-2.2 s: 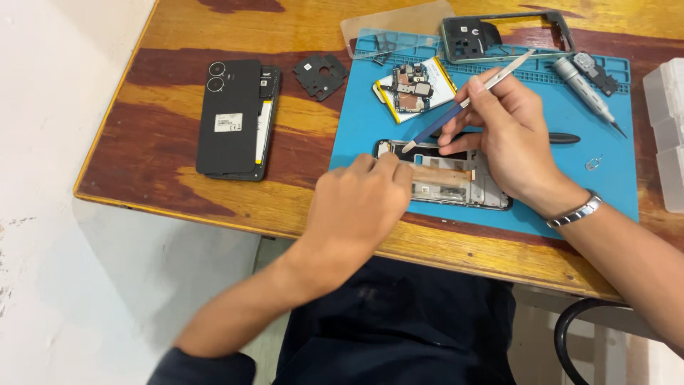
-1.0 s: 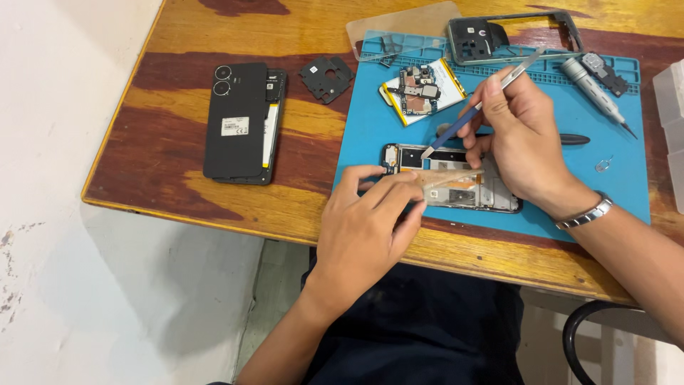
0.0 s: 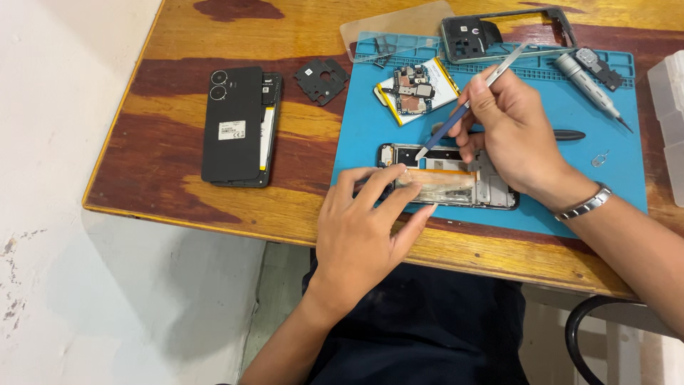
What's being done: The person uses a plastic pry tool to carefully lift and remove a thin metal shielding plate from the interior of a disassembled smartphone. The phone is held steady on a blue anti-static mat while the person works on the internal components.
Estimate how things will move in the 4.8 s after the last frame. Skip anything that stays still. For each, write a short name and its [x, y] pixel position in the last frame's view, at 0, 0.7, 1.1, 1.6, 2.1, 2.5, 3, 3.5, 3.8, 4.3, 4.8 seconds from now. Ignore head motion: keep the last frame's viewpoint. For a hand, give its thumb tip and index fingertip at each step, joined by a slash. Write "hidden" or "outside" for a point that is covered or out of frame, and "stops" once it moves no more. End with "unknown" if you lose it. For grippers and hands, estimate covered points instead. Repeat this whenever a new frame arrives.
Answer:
right hand: [476, 82]/[466, 103] [473, 82]/[462, 103] [475, 79]/[463, 101] [471, 83]/[462, 102] [473, 83]/[461, 101] [471, 82]/[461, 100] [471, 82]/[459, 100] [471, 82]/[458, 101] [470, 80]/[460, 99] [470, 80]/[458, 99] [463, 86]/[453, 107]

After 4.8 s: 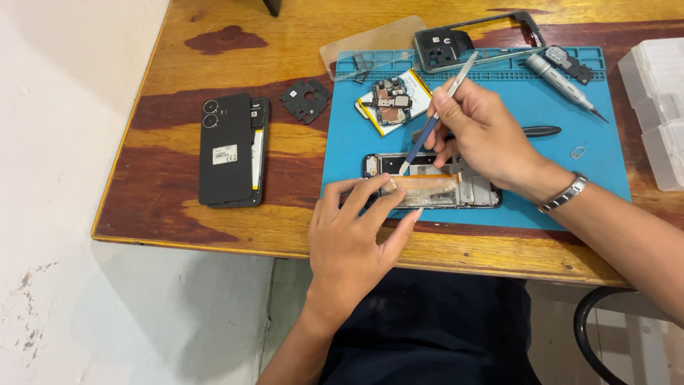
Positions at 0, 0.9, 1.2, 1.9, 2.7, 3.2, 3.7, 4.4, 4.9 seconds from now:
blue and silver pry tool: [438, 112] [443, 106] [443, 107] [442, 108] [442, 109] [473, 78] [434, 156] [436, 159] [426, 148]
right hand: [438, 95]/[432, 115] [445, 87]/[436, 107] [444, 89]/[436, 107] [442, 90]/[435, 108] [442, 91]/[436, 111] [489, 49]/[467, 74] [446, 171]/[404, 154] [439, 169]/[413, 164] [424, 162]/[408, 163]

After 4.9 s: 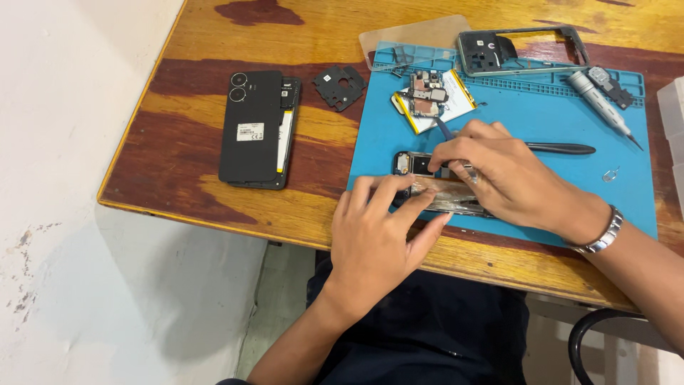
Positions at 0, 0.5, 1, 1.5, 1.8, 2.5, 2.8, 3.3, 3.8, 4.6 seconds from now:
blue and silver pry tool: [457, 152] [455, 149] [469, 138] [464, 140] [464, 141] [466, 141] [464, 142] [458, 144] [448, 147] [494, 168]
opened smartphone chassis: [453, 186] [453, 187] [456, 186] [457, 185] [459, 184] [466, 186] stops
phone motherboard: [426, 93] [422, 81] [422, 81] [422, 81] [422, 81] [422, 81] [422, 81] [422, 81] [415, 79] [415, 79]
right hand: [454, 166]/[437, 165] [450, 166]/[439, 167] [461, 147]/[445, 149] [454, 151]/[437, 156] [474, 161]/[437, 155] [454, 150]/[438, 153] [455, 153]/[434, 156] [446, 158]/[430, 166] [443, 168]/[421, 164] [513, 173]/[470, 162]

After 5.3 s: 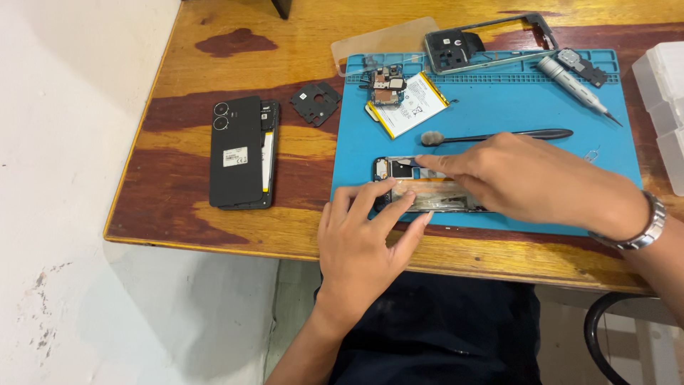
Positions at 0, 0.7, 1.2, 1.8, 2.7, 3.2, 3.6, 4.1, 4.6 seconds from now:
blue and silver pry tool: [444, 167] [437, 170] hidden hidden hidden hidden hidden hidden [469, 170]
opened smartphone chassis: [441, 185] [439, 186] [435, 184] [433, 184] [437, 185] [431, 186] [431, 187] [431, 188] [426, 188]
right hand: [455, 184]/[419, 159] [465, 181]/[412, 157] [459, 184]/[404, 159] [457, 196]/[420, 156] [452, 193]/[418, 158] [435, 182]/[405, 156] [439, 182]/[402, 161] [448, 189]/[412, 169] [445, 188]/[409, 165]

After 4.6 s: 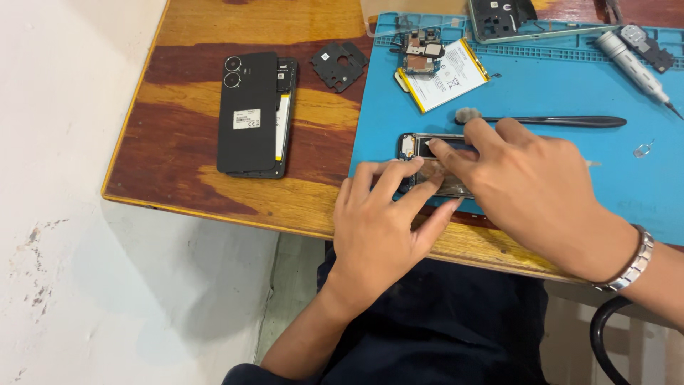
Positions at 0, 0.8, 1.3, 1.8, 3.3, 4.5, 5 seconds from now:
blue and silver pry tool: [511, 154] [520, 146] [515, 154] [514, 155] hidden hidden [516, 103]
opened smartphone chassis: [460, 171] [468, 172] [461, 170] [458, 169] [463, 169] [473, 183] [482, 169]
translucent plastic film: [449, 180] [455, 182] [448, 181] [447, 179] [448, 189] [466, 193] [469, 179]
left hand: [453, 208]/[434, 181] [454, 206]/[439, 185] [450, 210]/[437, 187] [453, 209]/[439, 184] [457, 214]/[444, 199] [464, 224]/[447, 196] [451, 204]/[441, 180]
right hand: [480, 172]/[442, 142] [463, 171]/[440, 142] [465, 173]/[442, 137] [463, 171]/[438, 138] [466, 190]/[440, 152] [470, 172]/[432, 148] [491, 119]/[483, 91]

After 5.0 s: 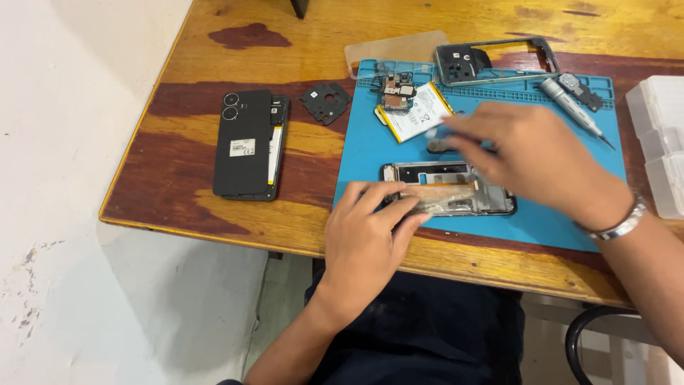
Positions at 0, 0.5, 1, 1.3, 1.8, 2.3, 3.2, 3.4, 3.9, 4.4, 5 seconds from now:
blue and silver pry tool: [470, 137] [527, 93] [524, 109] [504, 186] [492, 195] [496, 193] [494, 197] [495, 197] [494, 199] [495, 197] [497, 155]
opened smartphone chassis: [448, 189] [451, 173] [455, 177] [461, 174] [463, 168] [460, 169] stops
translucent plastic film: [438, 198] [443, 168] [460, 173] [470, 170] [463, 165] [453, 165] [452, 166] [453, 166] [449, 165] stops
left hand: [424, 219]/[415, 199] [431, 211]/[431, 173] [434, 202]/[434, 192] [445, 191]/[438, 181] [424, 178]/[440, 170] [421, 187]/[413, 179] [407, 177]/[411, 170] [400, 174]/[410, 168] [402, 172]/[411, 166] [417, 167]/[412, 165] [429, 173]/[419, 168]
right hand: [453, 149]/[445, 127] [524, 83]/[528, 89] [520, 99]/[504, 91] [491, 208]/[476, 202] [470, 215]/[462, 201] [476, 215]/[458, 197] [480, 216]/[463, 203] [484, 213]/[468, 204] [477, 215]/[462, 199] [493, 213]/[479, 205] [461, 194]/[464, 174]

